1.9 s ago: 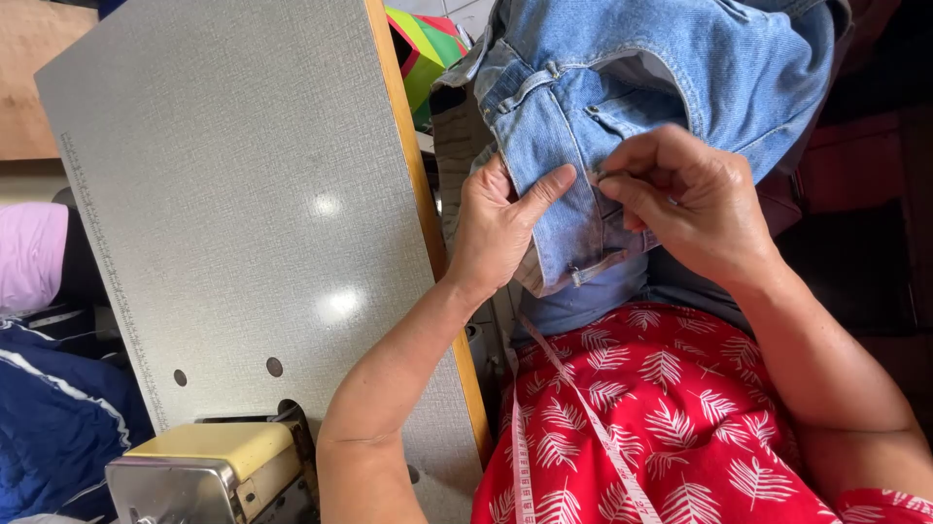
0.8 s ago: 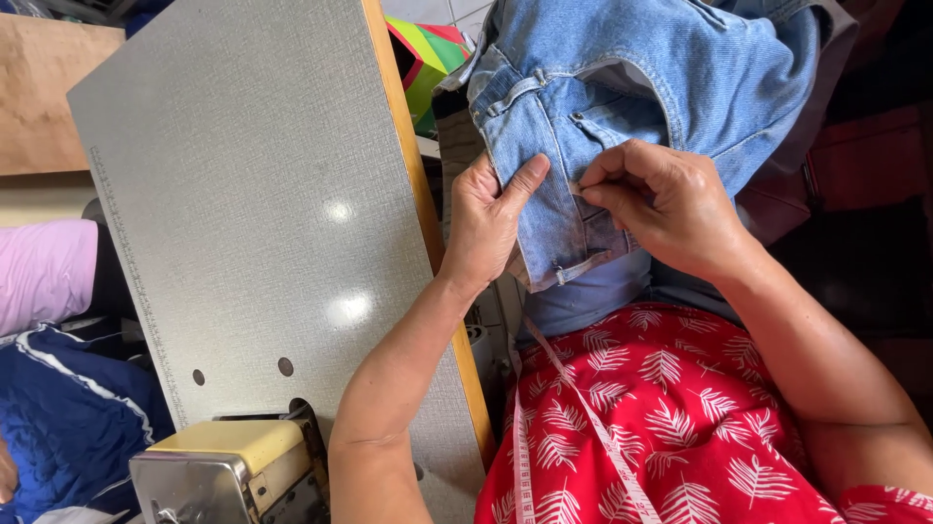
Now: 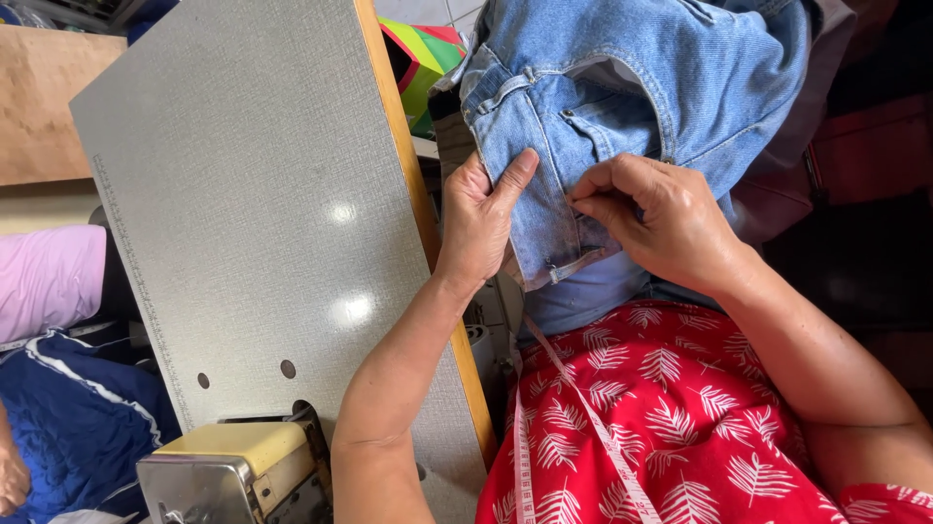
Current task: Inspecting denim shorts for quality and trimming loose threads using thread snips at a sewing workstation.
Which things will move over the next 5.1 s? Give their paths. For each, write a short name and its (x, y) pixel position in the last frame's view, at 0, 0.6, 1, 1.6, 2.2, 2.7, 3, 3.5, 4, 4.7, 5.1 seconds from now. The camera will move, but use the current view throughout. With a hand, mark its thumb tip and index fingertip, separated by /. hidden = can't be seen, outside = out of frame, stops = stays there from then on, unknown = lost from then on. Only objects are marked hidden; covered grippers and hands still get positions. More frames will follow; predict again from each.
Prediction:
light blue denim shorts: (636, 111) (638, 112) (640, 115) (641, 117) (640, 117) (638, 116) (632, 109) (632, 112) (626, 122) (618, 123) (617, 119)
small metal thread-cutting blade: (570, 199) (578, 201) (583, 207) (583, 210) (588, 211) (590, 217) hidden hidden hidden hidden (574, 203)
left hand: (533, 148)/(535, 145) (564, 197)/(546, 174) (562, 188)/(557, 171) (556, 182)/(553, 163) (579, 209)/(569, 191) (570, 199)/(563, 183) (552, 194)/(547, 182) (557, 199)/(493, 164) (540, 195)/(558, 212) (568, 234)/(548, 219) (543, 203)/(549, 203)
right hand: (580, 191)/(581, 189) (588, 197)/(590, 192) (590, 200)/(595, 201) (591, 206)/(596, 203) (598, 210)/(601, 206) (603, 215)/(606, 211) (612, 250)/(594, 228) (610, 294)/(590, 273) (609, 291)/(597, 275) (627, 316)/(610, 312) (593, 207)/(595, 203)

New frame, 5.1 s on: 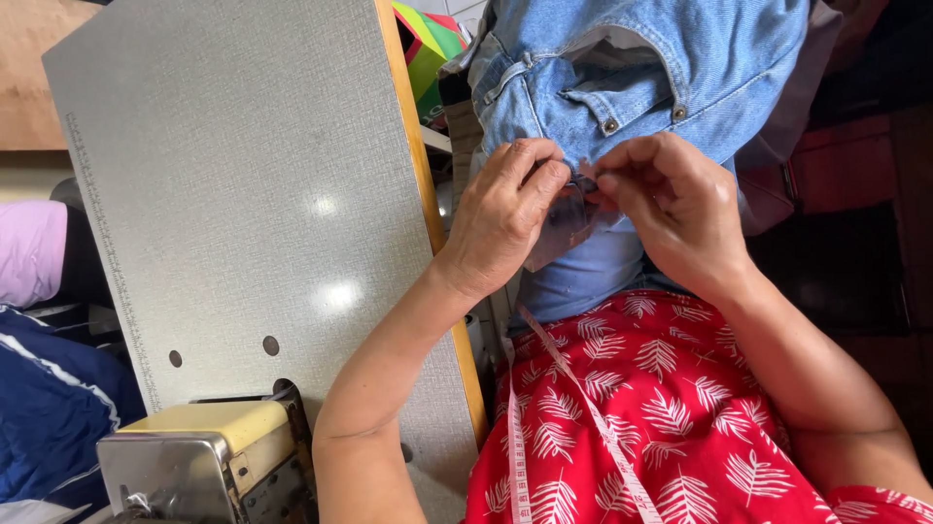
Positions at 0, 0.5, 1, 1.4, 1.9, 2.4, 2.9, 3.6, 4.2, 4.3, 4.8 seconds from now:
small metal thread-cutting blade: (589, 172) (583, 179) (575, 182) (578, 190) (577, 192) (577, 202) (590, 193) (582, 231) (583, 204) stops
left hand: (557, 172)/(564, 171) (557, 174)/(563, 172) (549, 178)/(557, 179) (547, 179)/(556, 186) (555, 175)/(554, 186) (553, 177)/(552, 184) (549, 178)/(563, 186) (561, 209)/(551, 206) (563, 191)/(562, 201) (563, 191)/(562, 201) (552, 188)/(564, 202)
right hand: (607, 177)/(611, 172) (602, 172)/(596, 173) (598, 184)/(586, 181) (597, 185)/(591, 187) (596, 191)/(588, 188) (593, 200)/(589, 196) (609, 193)/(601, 186) (598, 238)/(587, 194) (596, 201)/(598, 199) stops

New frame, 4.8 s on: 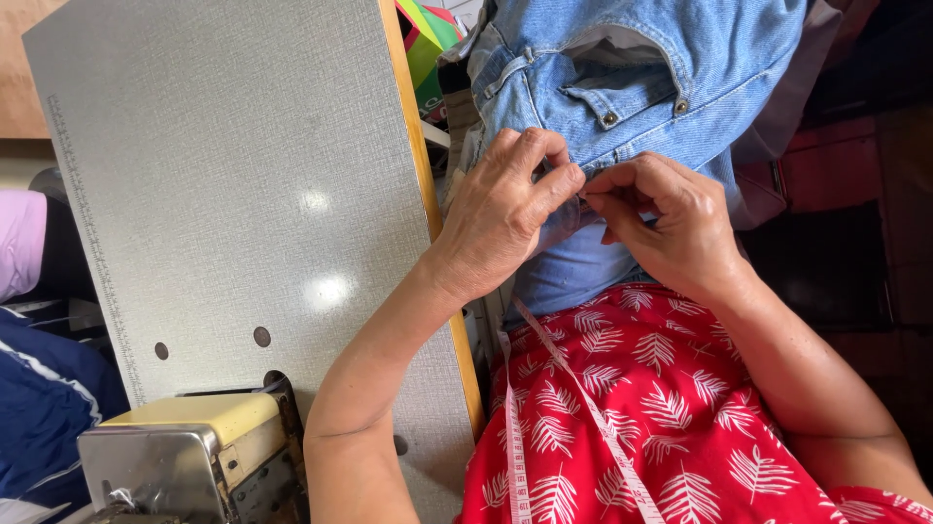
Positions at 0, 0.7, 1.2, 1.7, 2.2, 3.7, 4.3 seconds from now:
small metal thread-cutting blade: (582, 195) (575, 186) (564, 202) (563, 206) (562, 211) (564, 201) (567, 202)
left hand: (556, 174)/(569, 188) (569, 193)/(547, 208) (549, 190)/(550, 205) (560, 199)/(538, 208) (561, 211)/(541, 209) (561, 197)/(544, 207) (563, 194)/(560, 199)
right hand: (600, 192)/(599, 188) (591, 187)/(595, 182) (583, 199)/(581, 197) (581, 200)/(577, 200) (578, 203)/(572, 202) (576, 194)/(576, 193) (575, 197)/(578, 193)

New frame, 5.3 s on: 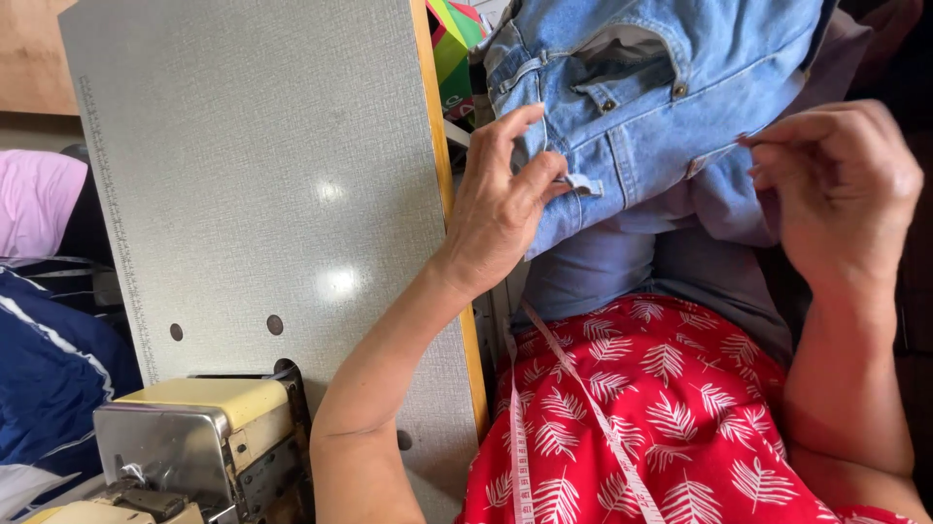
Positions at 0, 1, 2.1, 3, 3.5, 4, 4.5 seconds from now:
light blue denim shorts: (644, 95) (687, 78) (654, 90) (650, 103) (642, 92) (635, 94) (628, 97)
small metal thread-cutting blade: hidden hidden hidden (634, 147) (613, 165) hidden hidden
left hand: (563, 175)/(557, 162) (570, 187)/(582, 157) (599, 174)/(586, 154) (594, 189)/(595, 165) (595, 177)/(583, 165) (580, 161)/(583, 159) (565, 155)/(581, 159)
right hand: (765, 140)/(765, 140) outside (665, 123)/(663, 121) (642, 152)/(647, 153) (626, 166)/(629, 156) (613, 166)/(613, 161) (607, 169)/(609, 167)

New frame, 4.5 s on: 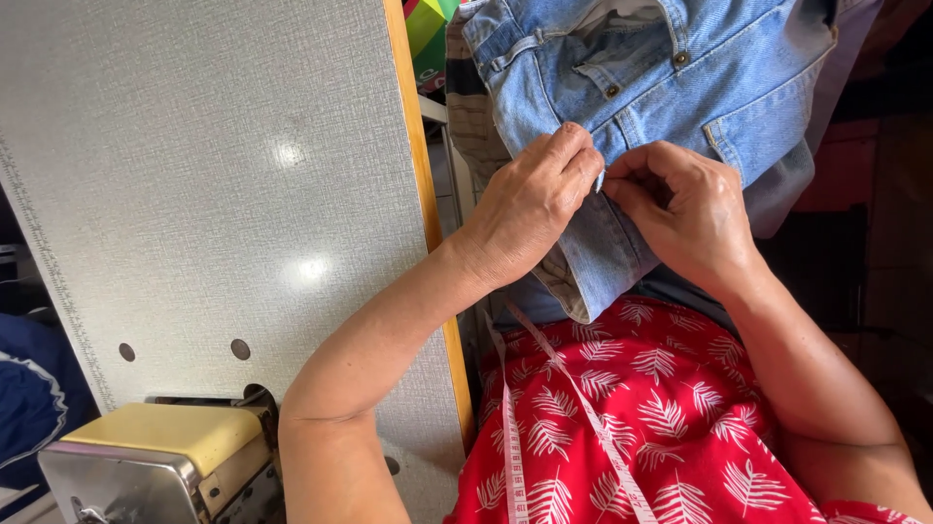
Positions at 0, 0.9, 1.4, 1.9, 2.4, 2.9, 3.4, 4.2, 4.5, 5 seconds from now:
small metal thread-cutting blade: hidden hidden hidden hidden hidden hidden (636, 198) (623, 189) (629, 189) (615, 187)
left hand: (570, 169)/(590, 178) (583, 178)/(592, 183) (571, 175)/(590, 183) (575, 173)/(590, 186) (585, 176)/(590, 185) (576, 173)/(589, 186) (583, 186)/(595, 196) (577, 186)/(597, 192) (574, 184)/(592, 199) (580, 182)/(599, 192)
right hand: (616, 184)/(618, 182) (624, 192)/(621, 185) (626, 195)/(619, 185) (629, 193)/(624, 185) (627, 194)/(626, 186) (628, 194)/(624, 183) (650, 202)/(642, 192) (639, 195)/(608, 159) (649, 199)/(652, 169) (637, 190)/(629, 185)

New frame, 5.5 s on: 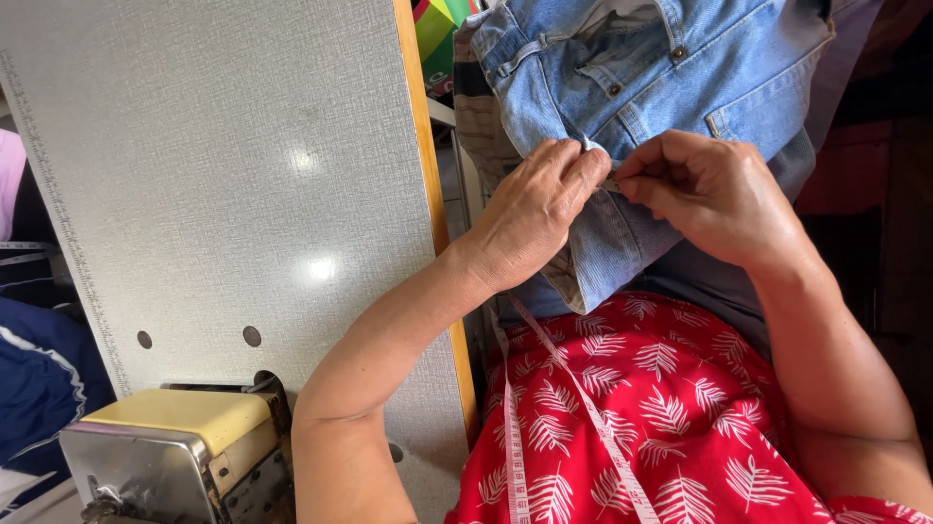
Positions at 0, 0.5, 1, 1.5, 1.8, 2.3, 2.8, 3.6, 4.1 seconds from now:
small metal thread-cutting blade: (611, 183) (605, 185) (610, 185) (606, 189) (605, 189) (617, 201) (617, 205) stops
left hand: (587, 179)/(605, 168) (584, 176)/(600, 180) (592, 198)/(596, 189) (577, 183)/(594, 190) (587, 183)/(605, 175) (581, 170)/(608, 167) (594, 179)/(609, 178) (584, 192)/(594, 207) (594, 212)/(592, 210)
right hand: (631, 189)/(621, 179) (629, 188)/(618, 182) (639, 191)/(626, 182) (629, 193)/(622, 187) (621, 194)/(616, 183) (636, 204)/(624, 196) (635, 208)/(625, 202) stops

